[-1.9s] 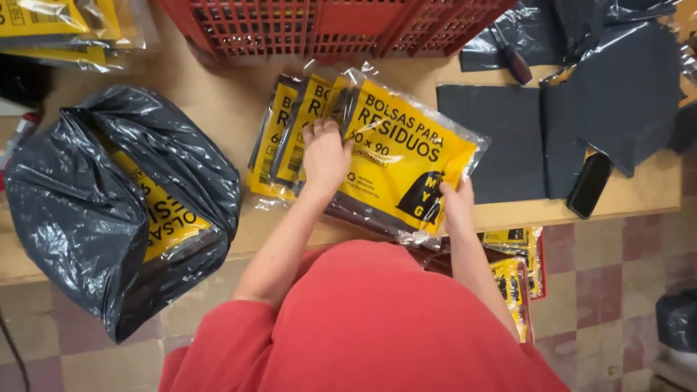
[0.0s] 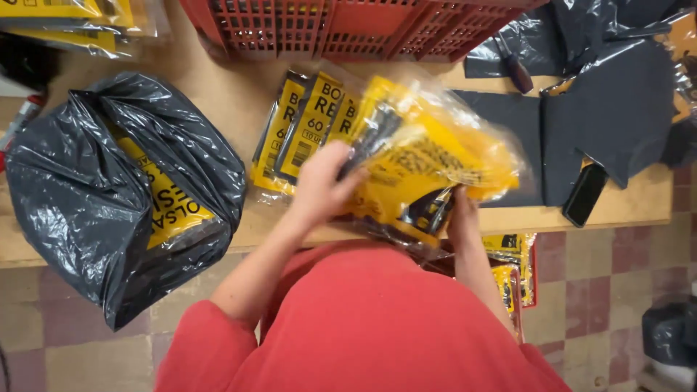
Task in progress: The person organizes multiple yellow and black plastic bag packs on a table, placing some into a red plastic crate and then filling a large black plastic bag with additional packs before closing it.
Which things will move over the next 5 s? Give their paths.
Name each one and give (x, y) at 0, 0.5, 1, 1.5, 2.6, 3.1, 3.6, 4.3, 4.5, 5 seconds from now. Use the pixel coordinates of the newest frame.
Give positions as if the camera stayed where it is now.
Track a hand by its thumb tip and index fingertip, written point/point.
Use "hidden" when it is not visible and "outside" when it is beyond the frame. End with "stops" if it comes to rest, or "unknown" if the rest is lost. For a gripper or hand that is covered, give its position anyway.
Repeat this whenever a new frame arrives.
stack of yellow garbage bag packs: (419, 161) (431, 171) (394, 163) (371, 140) (361, 150) (340, 141) (365, 171) (361, 175) (361, 180) (358, 190)
left hand: (364, 174)/(356, 160) (365, 171)/(360, 165) (351, 155)/(331, 135) (323, 131)/(304, 116) (324, 144)/(297, 116) (305, 122)/(277, 116) (323, 163)/(303, 151) (357, 264)/(341, 272) (356, 243)/(339, 249) (391, 263)/(392, 223)
right hand: (458, 176)/(452, 187) (493, 164)/(491, 154) (423, 177)/(437, 177) (415, 160)/(421, 157) (381, 165)/(391, 164) (380, 128)/(388, 149) (419, 168)/(419, 158) (369, 126)/(374, 105) (351, 134)/(348, 121) (320, 160)/(293, 139)

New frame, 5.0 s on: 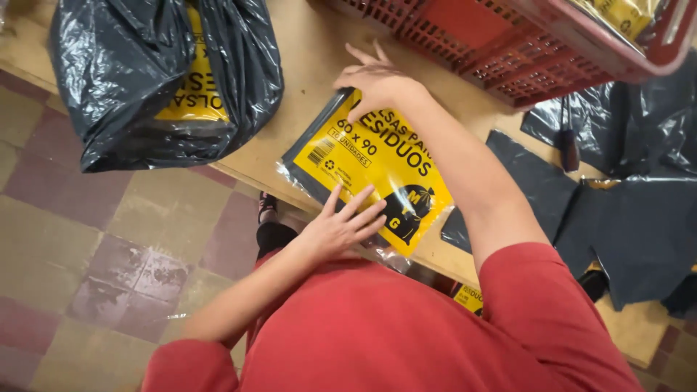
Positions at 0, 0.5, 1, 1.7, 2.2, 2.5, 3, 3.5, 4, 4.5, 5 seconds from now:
stack of yellow garbage bag packs: (368, 169) (368, 167) (352, 206) (268, 248) (133, 117) outside (125, 22) (158, 35) (141, 23) (152, 24) (113, 4)
large black plastic bag: (166, 76) (166, 76) (166, 76) (166, 76) (166, 76) (166, 76) (166, 76) (279, 14) outside (263, 48) (244, 7)
left hand: (364, 257)/(385, 216) (340, 240)/(317, 204) (298, 206)/(290, 201) (209, 255)/(222, 195) (130, 72)/(167, 50) outside outside outside (308, 37)/(316, 41) outside outside/(4, 47)
right hand: (347, 122)/(332, 91) (377, 123)/(398, 83) (352, 195)/(365, 180) (312, 265)/(318, 242) (172, 148)/(181, 140) (44, 100)/(70, 88) (170, 93)/(184, 95) (170, 85)/(189, 88) (159, 51)/(187, 62) (185, 66)/(188, 69) (208, 68)/(213, 74)

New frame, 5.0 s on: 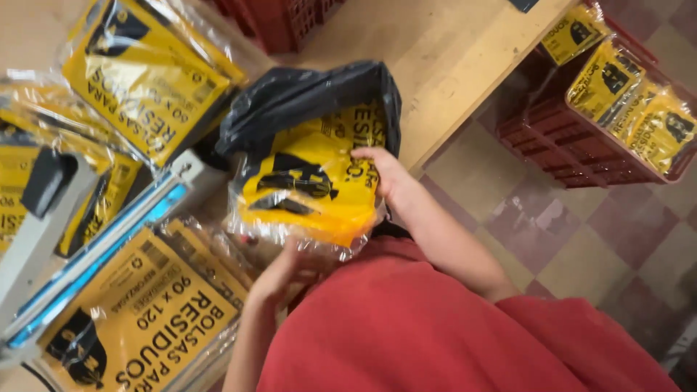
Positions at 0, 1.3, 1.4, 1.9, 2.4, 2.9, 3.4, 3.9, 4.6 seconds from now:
stack of yellow garbage bag packs: (314, 180) (303, 188) (320, 183) (327, 195) (337, 176) (317, 190) (314, 178) (324, 175) (274, 132)
large black plastic bag: (310, 109) (329, 125) (332, 130) (341, 134) (326, 139) (324, 154) (304, 158) (304, 161) (265, 141)
left hand: (284, 225)/(329, 254) (328, 220)/(312, 183) (332, 222)/(307, 181) (288, 222)/(287, 217) (260, 219)/(263, 219) (318, 256)/(319, 255) (356, 260)/(348, 263) (333, 249)/(330, 232) (347, 91)/(340, 81)
right hand: (348, 152)/(343, 158) (291, 237)/(283, 206) (257, 247)/(207, 203) (239, 207)/(256, 206) (258, 196)/(272, 186) (380, 230)/(318, 199) (323, 186)/(309, 194) (402, 224)/(361, 185) (381, 66)/(386, 72)

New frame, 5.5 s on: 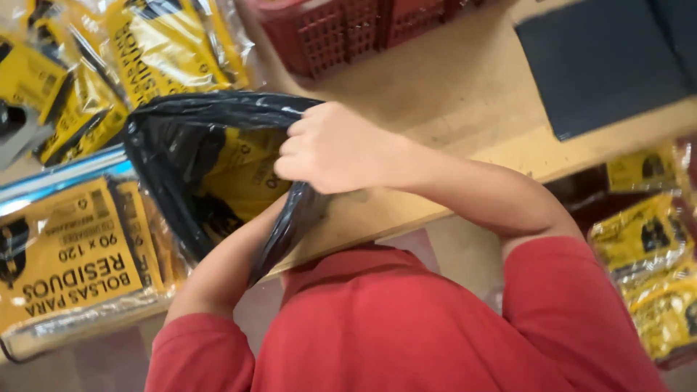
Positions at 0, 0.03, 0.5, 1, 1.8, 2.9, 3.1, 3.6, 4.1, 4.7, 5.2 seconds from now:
stack of yellow garbage bag packs: (242, 180) (241, 180) (266, 207) (265, 201) (224, 167) (344, 137) (338, 143) (327, 136) (346, 164) (344, 182) (365, 157)
large black plastic bag: (223, 180) (223, 183) (256, 199) (256, 172) (243, 180) (344, 164) (345, 162) (337, 148) (354, 165) (362, 178) (361, 151)
left hand: (343, 161)/(347, 145) (341, 161)/(344, 146) (277, 144)/(242, 121) (272, 153)/(250, 125) (55, 150)/(65, 155) (387, 187)/(403, 151) (399, 190)/(413, 160) (381, 204)/(388, 181) (415, 192)/(411, 172) (406, 154)/(400, 144) (381, 119)/(362, 103)
right hand: (294, 172)/(305, 172) (303, 172)/(307, 169) (259, 97)/(257, 83) unknown

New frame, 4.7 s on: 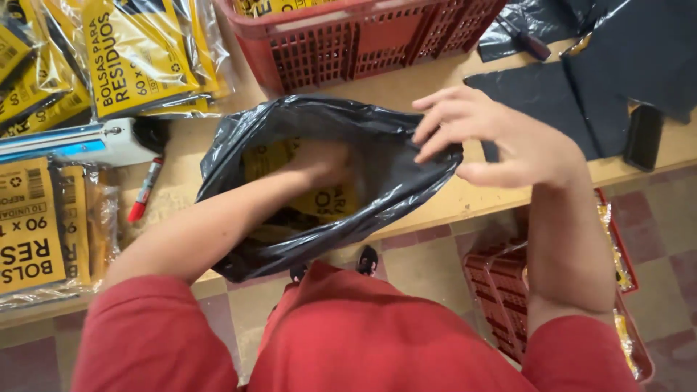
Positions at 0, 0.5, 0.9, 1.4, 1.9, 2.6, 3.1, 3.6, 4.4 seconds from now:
stack of yellow garbage bag packs: (303, 183) (324, 163) (315, 168) (317, 171) (237, 200) (269, 175) (324, 140) (302, 153) (268, 182)
large black plastic bag: (321, 185) (322, 157) (306, 160) (314, 153) (270, 190) (289, 160) (325, 137) (285, 162) (262, 170)
left hand: (364, 167)/(360, 159) (345, 133)/(330, 117) (353, 128)/(334, 104) (348, 138)/(343, 121) (204, 135)/(197, 106) (190, 88)/(177, 101) unknown
right hand: (452, 157)/(418, 156) (372, 32)/(377, 40) (314, 37)/(324, 37) (339, 4)/(346, 21) (262, 142)/(283, 153) (222, 148)/(218, 114) (268, 120)/(274, 118) (240, 146)/(236, 133) (369, 190)/(376, 177)

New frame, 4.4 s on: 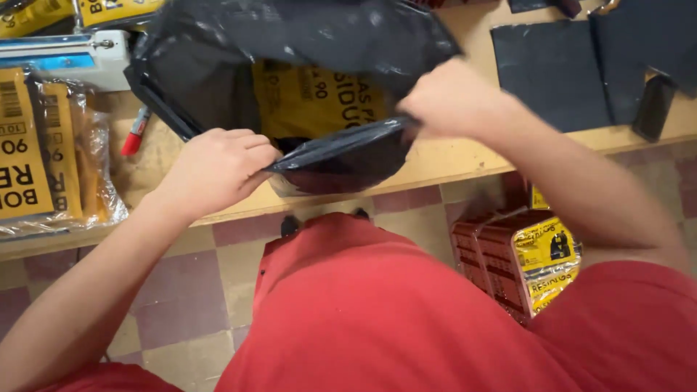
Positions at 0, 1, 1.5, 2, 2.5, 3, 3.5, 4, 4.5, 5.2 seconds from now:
large black plastic bag: (305, 93) (327, 111) (328, 122) (322, 127) (315, 117) (335, 105) (320, 118) (328, 120) stops
screwdriver with dark red and blue handle: (564, 4) (564, 4) (564, 4) (564, 4) (564, 4) (564, 4) outside (603, 21) (355, 10) (513, 50)
left hand: (269, 169)/(261, 166) (320, 124)/(323, 39) (327, 139)/(320, 110) (317, 138)/(310, 129) (329, 139)/(322, 96) (321, 108)/(329, 107) (308, 118)/(316, 112) (317, 118)/(323, 111) (310, 115)/(316, 103) (310, 121)/(311, 105)
right hand: (416, 127)/(422, 114) (338, 180)/(348, 51) (343, 145)/(331, 126) (347, 131)/(341, 118) (341, 116)/(335, 99) (448, 68)/(445, 60) (542, 11)/(564, 10) (592, 51)/(610, 37) (338, 21)/outside (539, 72)/(536, 73)

